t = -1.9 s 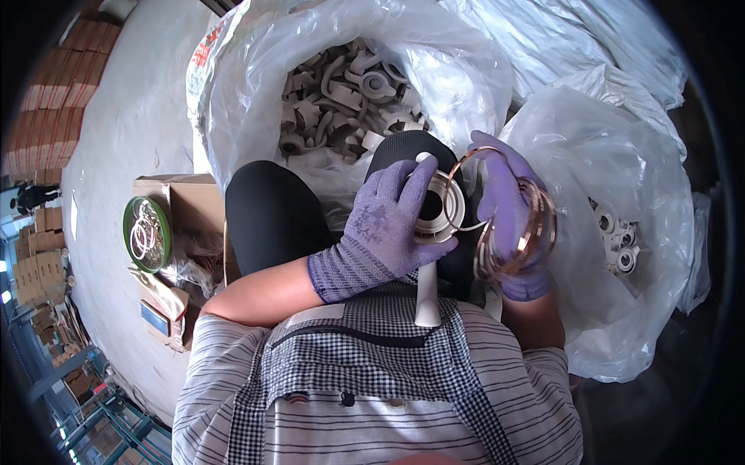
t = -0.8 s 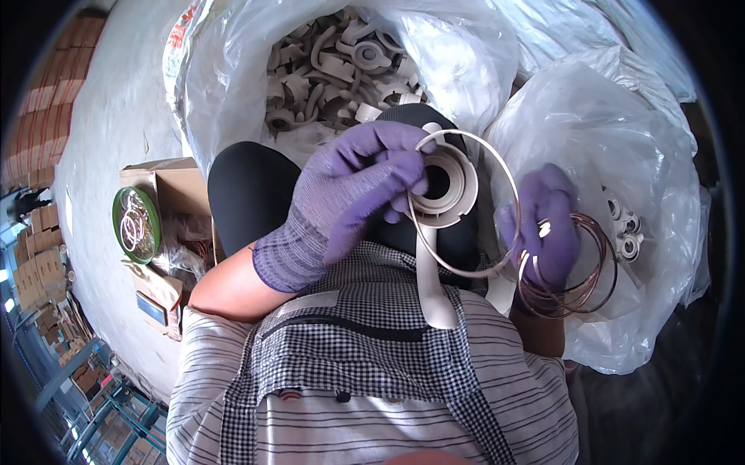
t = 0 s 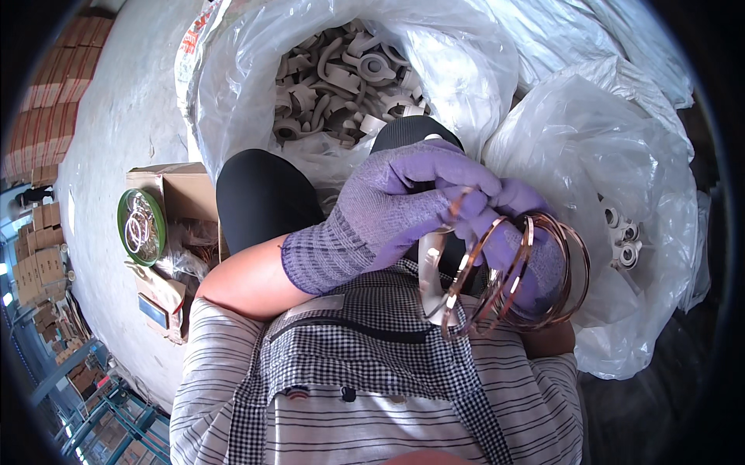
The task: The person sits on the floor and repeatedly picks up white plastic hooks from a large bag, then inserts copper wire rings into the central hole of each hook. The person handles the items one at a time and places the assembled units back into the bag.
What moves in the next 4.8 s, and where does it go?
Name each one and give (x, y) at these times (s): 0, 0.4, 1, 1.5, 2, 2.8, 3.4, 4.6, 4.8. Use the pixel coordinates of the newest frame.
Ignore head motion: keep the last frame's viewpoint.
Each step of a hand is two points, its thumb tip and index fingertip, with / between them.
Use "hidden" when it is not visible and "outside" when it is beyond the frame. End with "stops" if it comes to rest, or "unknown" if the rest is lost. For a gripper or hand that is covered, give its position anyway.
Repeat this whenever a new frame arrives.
white plastic hook with round collar: (433, 232) (433, 232) (433, 232) (433, 232) (434, 174) (430, 176) (438, 180) (442, 214) (479, 263)
bunch of copper rings: (530, 273) (512, 262) (553, 232) (517, 255) (491, 258) (494, 251) (493, 237) (484, 260) (472, 298)
copper ring: (448, 256) (448, 206) (449, 185) (437, 195) (438, 202) (444, 200) (441, 193) (437, 200) (458, 208)
left hand: (459, 189)/(483, 176) (424, 183)/(434, 155) (439, 156)/(437, 146) (430, 157)/(432, 145) (422, 170)/(429, 153) (426, 205)/(438, 149) (416, 246)/(438, 148) (419, 220)/(426, 150) (445, 217)/(441, 158)
right hand: (495, 218)/(483, 199) (493, 239)/(501, 215) (490, 202)/(490, 189) (488, 198)/(490, 195) (468, 202)/(480, 162) (470, 214)/(476, 172) (457, 239)/(464, 163) (456, 233)/(481, 162) (475, 236)/(499, 182)

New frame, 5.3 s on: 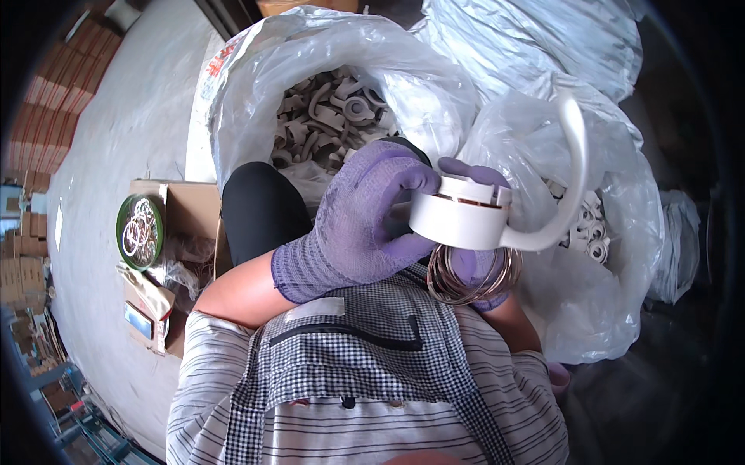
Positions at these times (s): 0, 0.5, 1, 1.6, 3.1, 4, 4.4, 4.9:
white plastic hook with round collar: (463, 214) (587, 195) hidden hidden hidden hidden hidden hidden
bunch of copper rings: (471, 272) (600, 274) (471, 227) (472, 208) (468, 192) (518, 207) (495, 223) (505, 233)
left hand: (431, 233)/(426, 182) (415, 222)/(416, 163) (317, 143)/(311, 134) (348, 154)/(350, 141) (430, 215)/(438, 180) (388, 166)/(398, 169) (386, 163)/(398, 168) (135, 209)/(131, 206)
right hand: (464, 190)/(427, 179) (633, 233)/(611, 191) (449, 191)/(427, 168) (453, 176)/(427, 161) (444, 142)/(447, 121) (528, 159)/(513, 146) (477, 174)/(460, 178) (482, 185)/(476, 195)

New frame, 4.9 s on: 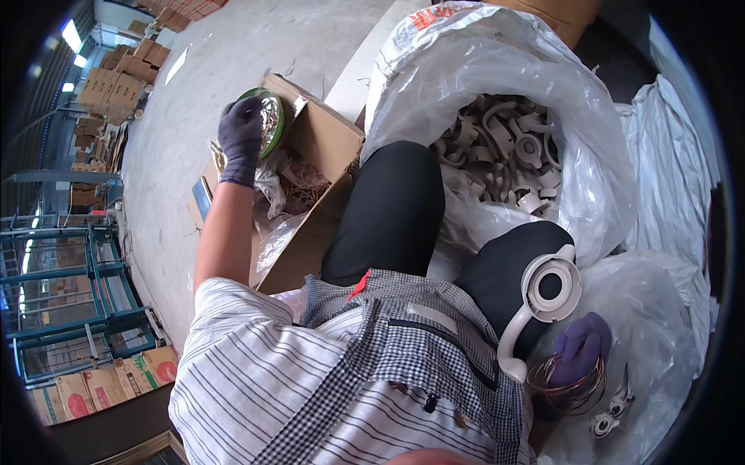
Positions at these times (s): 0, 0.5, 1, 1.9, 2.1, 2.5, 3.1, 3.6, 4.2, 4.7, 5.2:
bunch of copper rings: (567, 381) (569, 373) (583, 362) (587, 394) (571, 392) (539, 348) (557, 366) (567, 375) (547, 345) (549, 341) (553, 345)
copper ring: hidden hidden (577, 325) (565, 325) (557, 323) (546, 287) (556, 294) (549, 303) (545, 291) stops
left hand: (259, 104)/(256, 98) (432, 145)/(438, 123) (556, 324)/(561, 325) (549, 287)/(555, 291) (549, 290)/(554, 289) (546, 261)/(560, 246) (556, 257)/(562, 250) (585, 280)/(601, 287) (547, 260)/(558, 241) (537, 264)/(550, 250) (532, 265)/(549, 252)
right hand: (585, 327)/(576, 332) (582, 337)/(588, 319) (594, 310)/(600, 286) (623, 354)/(626, 343) (590, 336)/(608, 302) (561, 298)/(576, 279) (583, 321)/(600, 297) (564, 330)/(579, 303) (559, 308)/(573, 299) (563, 301)/(574, 283) (541, 316)/(570, 282)

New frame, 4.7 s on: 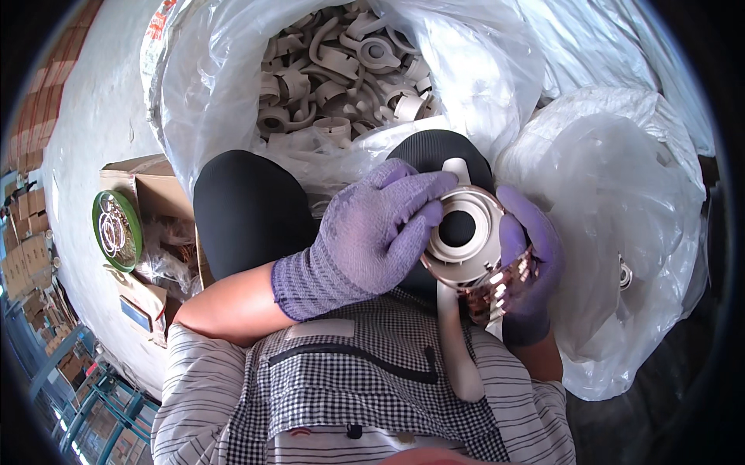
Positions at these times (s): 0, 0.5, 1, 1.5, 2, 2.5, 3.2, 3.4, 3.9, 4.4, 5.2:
white plastic hook with round collar: (459, 235) (458, 232) (458, 234) (463, 226) (469, 229) (447, 220) (562, 345) (567, 352) hidden hidden hidden
bunch of copper rings: (503, 287) (509, 293) (505, 293) (502, 279) (503, 282) (493, 284) (513, 375) (510, 373) (630, 343) (526, 290) (524, 280)
copper ring: (462, 237) (462, 237) (459, 232) (463, 224) (469, 226) (446, 220) (570, 327) (575, 339) hidden hidden hidden
left hand: (431, 211)/(443, 180) (423, 221)/(441, 185) (430, 269)/(452, 180) (440, 270)/(456, 172) (455, 257)/(477, 179) (445, 270)/(449, 158) (504, 365)/(523, 356) (512, 379)/(537, 360) (429, 263)/(446, 196) (301, 85)/(306, 77) (290, 44)/(283, 20)
right hand: (499, 226)/(503, 198) (479, 261)/(498, 198) (459, 287)/(488, 200) (464, 267)/(489, 186) (465, 251)/(481, 185) (450, 269)/(495, 171) (488, 329)/(473, 261) (479, 323)/(487, 271) (666, 322)/(667, 277) (522, 217)/(496, 195) (511, 206)/(486, 191)

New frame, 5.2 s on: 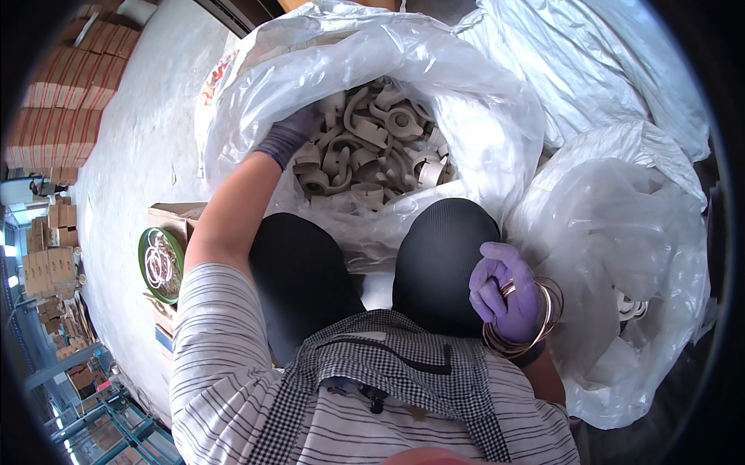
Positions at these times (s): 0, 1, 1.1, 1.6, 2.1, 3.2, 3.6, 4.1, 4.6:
white plastic hook with round collar: hidden (470, 290) (470, 290) (470, 290) (470, 290) (468, 271) (471, 272) (469, 268) (465, 266)
bunch of copper rings: (523, 316) (533, 299) (531, 301) (565, 342) (536, 352) (528, 320) (511, 323) (506, 319) (497, 315)
copper ring: hidden hidden (517, 282) (487, 289) (480, 295) (472, 273) (472, 275) (470, 270) (464, 265)
left hand: (323, 117)/(316, 94) (486, 328)/(512, 269) (491, 317)/(505, 274) (448, 274)/(465, 255) (449, 292)/(463, 252) (439, 277)/(459, 241) (448, 323)/(461, 239) (449, 321)/(471, 227) (452, 295)/(471, 221)
right hand: (510, 256)/(487, 246) (524, 231)/(525, 200) (520, 232)/(524, 197) (609, 311)/(609, 279) (515, 295)/(527, 251) (499, 279)/(505, 247) (472, 326)/(496, 250) (467, 321)/(492, 242) (462, 299)/(486, 232)

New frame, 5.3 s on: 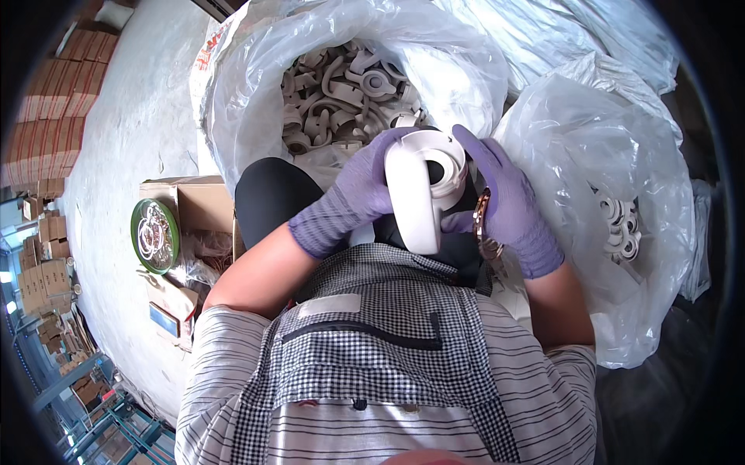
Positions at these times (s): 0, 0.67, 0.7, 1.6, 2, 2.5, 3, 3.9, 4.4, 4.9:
white plastic hook with round collar: (428, 172) (492, 234) (491, 234) (473, 203) (467, 197) (524, 212) (539, 231) hidden hidden hidden
bunch of copper rings: (485, 227) (483, 291) (482, 291) (468, 263) (465, 257) (512, 274) (501, 287) (502, 246) (514, 215) (478, 199)
copper ring: (433, 177) (500, 226) (500, 223) (478, 193) (478, 181) (521, 188) (542, 221) hidden hidden hidden
left hand: (429, 201)/(419, 138) (452, 267)/(454, 211) (451, 268)/(458, 216) (455, 235)/(449, 183) (456, 227)/(461, 180) (482, 251)/(463, 195) (494, 266)/(493, 220) (341, 127)/(339, 108) (346, 107)/(347, 94) (438, 134)/(414, 115)
right hand: (447, 223)/(458, 132) (490, 193)/(456, 162) (489, 192)/(454, 163) (461, 200)/(518, 140) (472, 195)/(510, 133) (491, 206)/(485, 145) (481, 212)/(471, 157) (495, 189)/(468, 165) (504, 177)/(478, 155) (440, 143)/(449, 108)

